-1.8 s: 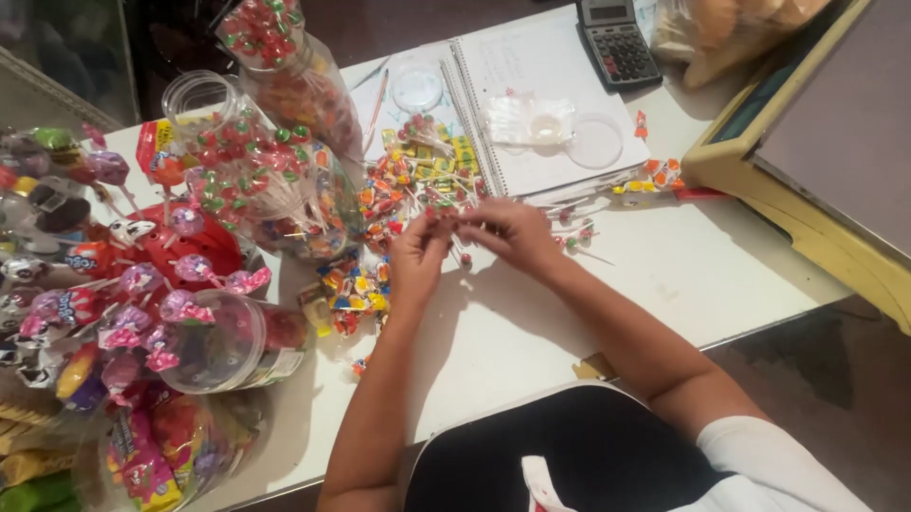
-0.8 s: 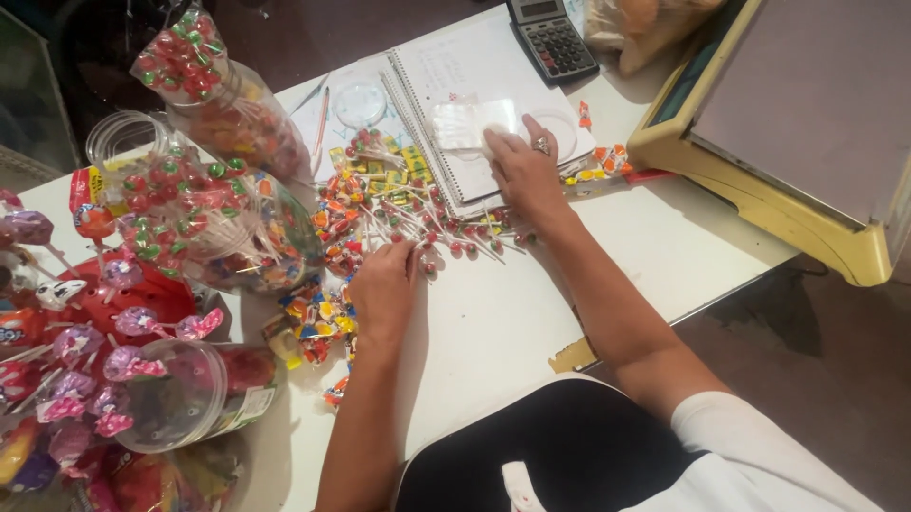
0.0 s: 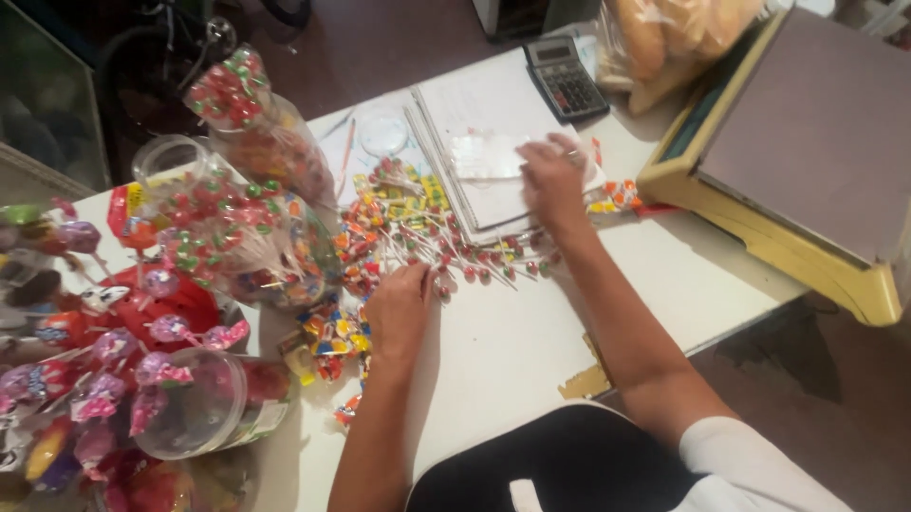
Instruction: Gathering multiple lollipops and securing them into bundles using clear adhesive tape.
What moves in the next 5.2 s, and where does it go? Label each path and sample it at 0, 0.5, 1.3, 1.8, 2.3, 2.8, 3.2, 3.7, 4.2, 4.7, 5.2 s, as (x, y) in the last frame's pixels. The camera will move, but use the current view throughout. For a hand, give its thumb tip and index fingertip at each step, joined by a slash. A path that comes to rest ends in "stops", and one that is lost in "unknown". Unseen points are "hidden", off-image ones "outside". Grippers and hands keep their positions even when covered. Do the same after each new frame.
clear tape roll: (550, 166) (576, 163) stops
small clear plastic bag: hidden (470, 158) (417, 190) (418, 200) (404, 187) (410, 197) (422, 202) (425, 215) (409, 203) (413, 199) (413, 207)
left hand: (433, 274)/(429, 271) (433, 272)/(427, 271) (442, 255)/(412, 225) (432, 206)/(418, 195) (392, 201)/(383, 191) (400, 206)/(393, 203) (409, 209)/(403, 199) (396, 204)/(408, 226) (418, 214)/(385, 195) (434, 223)/(412, 199) (414, 213)/(414, 212)
right hand: (523, 168)/(514, 152) (476, 164)/(473, 145) (427, 194)/(430, 187) (425, 201)/(421, 193) (416, 213)/(430, 129) (429, 196)/(427, 181) (436, 176)/(427, 174) (441, 178)/(449, 211) (430, 187)/(450, 203) (421, 207)/(411, 168) (417, 231)/(397, 173)

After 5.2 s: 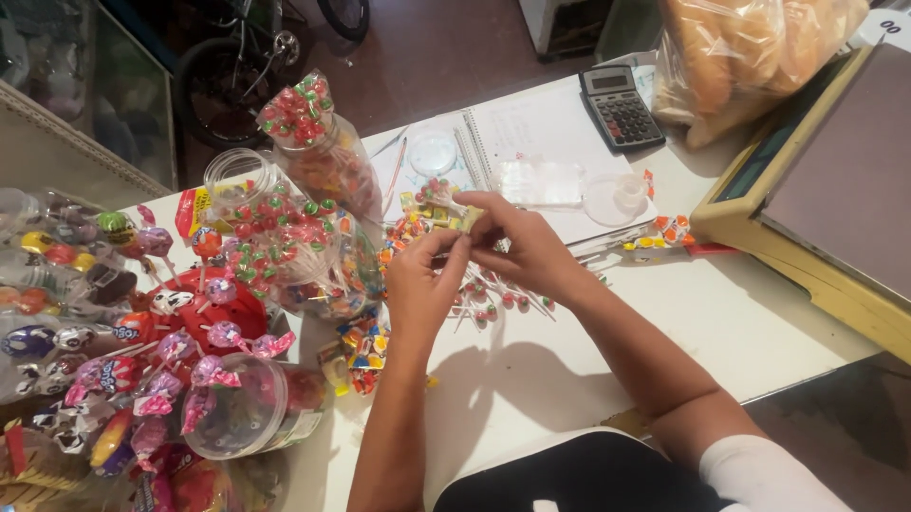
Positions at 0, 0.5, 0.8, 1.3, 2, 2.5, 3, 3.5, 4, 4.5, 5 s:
small clear plastic bag: (465, 232) (455, 219) (460, 235) (468, 253) (454, 260) (464, 280) (460, 275) (454, 272) (455, 272) (453, 272) (447, 265)
small red lollipop: hidden hidden hidden hidden hidden hidden hidden (481, 255) (472, 248) (448, 263) hidden
left hand: (466, 239)/(466, 237) (454, 242)/(449, 241) (458, 242)/(450, 242) (454, 249)/(470, 241) (442, 244)/(453, 240) (438, 266)/(477, 254) (439, 271)/(444, 271) (438, 265)/(444, 262) (442, 266)/(450, 254) (450, 276)/(454, 247) (441, 272)/(444, 242)
right hand: (466, 256)/(453, 198) (475, 232)/(466, 191) (473, 235)/(470, 214) (469, 248)/(472, 227) (483, 271)/(451, 248) (480, 266)/(462, 264) (484, 244)/(463, 250) (485, 272)/(496, 270) (486, 240)/(477, 237) (469, 257)/(450, 251) (479, 234)/(464, 223)

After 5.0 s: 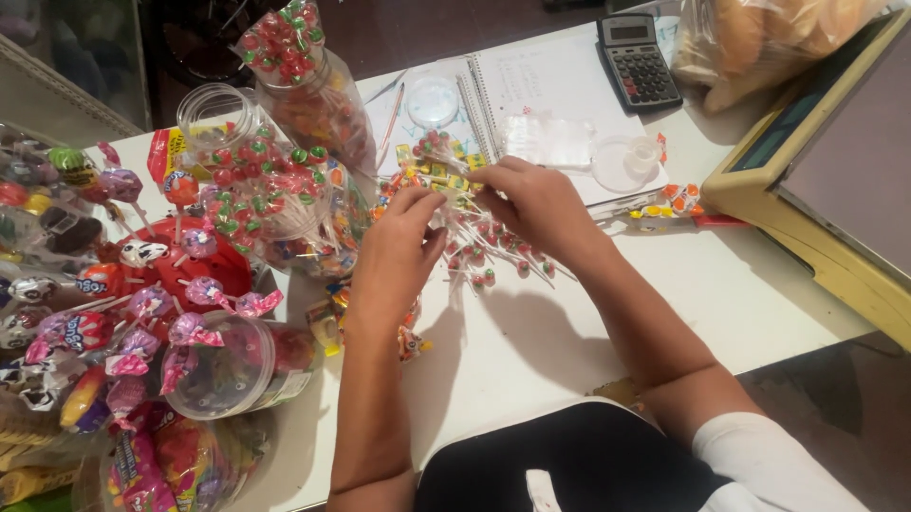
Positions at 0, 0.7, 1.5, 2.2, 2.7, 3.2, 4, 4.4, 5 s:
small red lollipop: hidden hidden hidden (472, 208) (466, 194) (454, 223) stops
left hand: (440, 232)/(445, 200) (437, 231)/(440, 198) (435, 232)/(436, 197) (439, 235)/(440, 199) (435, 232)/(437, 197) (448, 242)/(452, 205) stops
right hand: (482, 192)/(467, 179) (493, 217)/(488, 231) (479, 248)/(464, 234) (490, 225)/(481, 221) (494, 190)/(483, 187) (476, 219)/(464, 216) (471, 229)/(461, 225) stops

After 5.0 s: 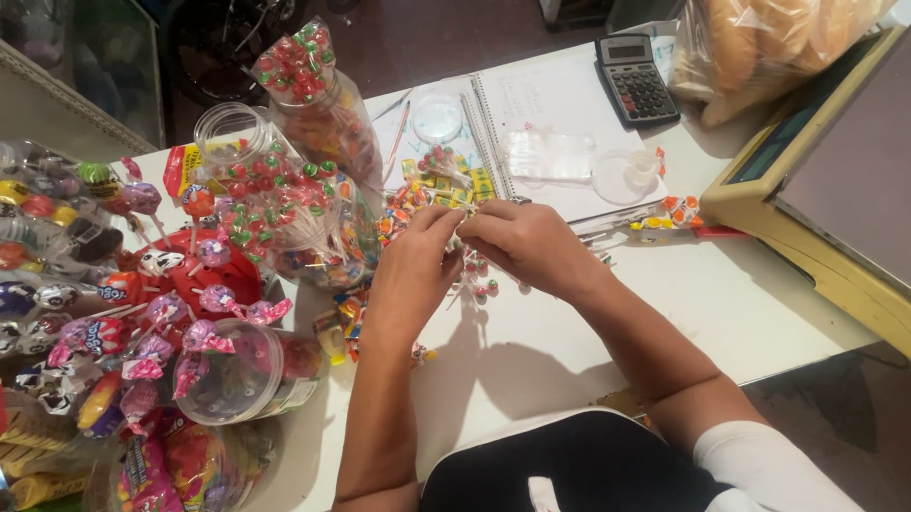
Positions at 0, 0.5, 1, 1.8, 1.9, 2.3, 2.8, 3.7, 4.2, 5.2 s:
small red lollipop: hidden hidden hidden hidden hidden hidden hidden hidden (481, 224) (459, 251)
right hand: (472, 240)/(464, 237) (475, 242)/(463, 238) (478, 251)/(469, 247) (465, 243)/(457, 242) (465, 246)/(457, 241) (463, 245)/(456, 234) (505, 237)/(494, 227) (486, 238)/(492, 226) (486, 239)/(493, 227) (472, 258)/(456, 248)

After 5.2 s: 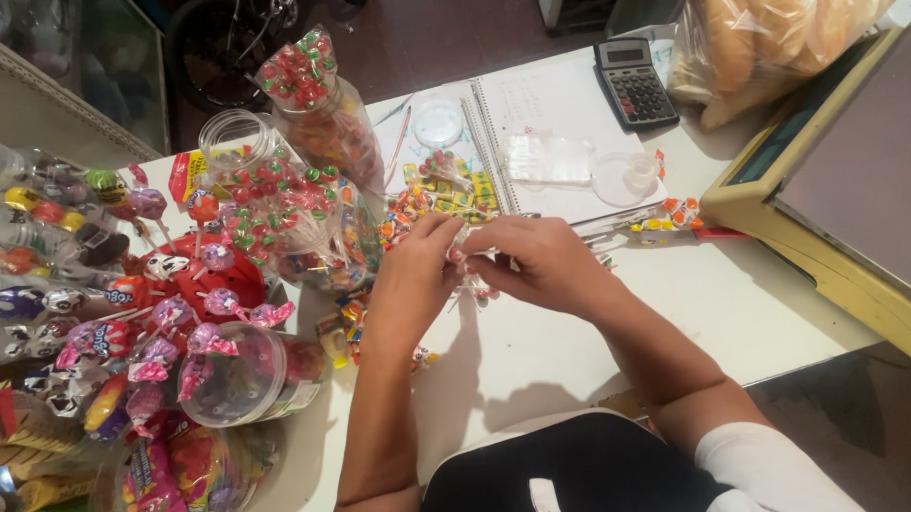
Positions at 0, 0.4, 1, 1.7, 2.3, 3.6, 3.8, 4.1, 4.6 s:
right hand: (472, 261)/(456, 251) (468, 260)/(455, 254) (470, 259)/(461, 250) (471, 257)/(462, 251) (471, 253)/(463, 249) (467, 235)/(462, 235) (464, 245)/(459, 240) (465, 239)/(456, 231) (486, 239)/(484, 226)

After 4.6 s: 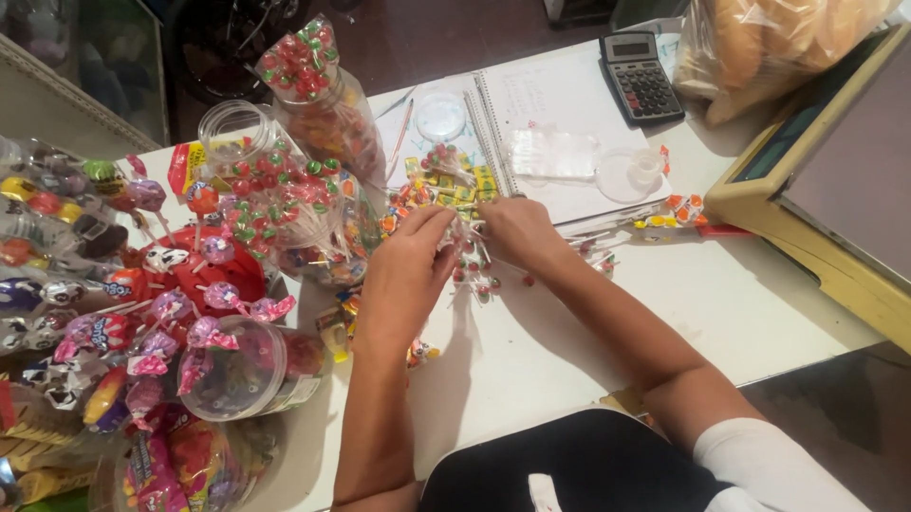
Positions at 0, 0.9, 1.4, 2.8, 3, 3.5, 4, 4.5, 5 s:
small red lollipop: hidden hidden hidden (472, 199) (466, 242) (453, 249) hidden hidden hidden
small red lollipop: hidden hidden hidden hidden hidden hidden hidden (457, 252) (457, 204)
right hand: (487, 234)/(486, 221) (489, 223)/(475, 214) (473, 239)/(462, 231) (486, 200)/(479, 189) (479, 244)/(464, 235) (465, 249)/(457, 240) (484, 217)/(477, 210) (467, 267)/(461, 263) (488, 206)/(467, 209)

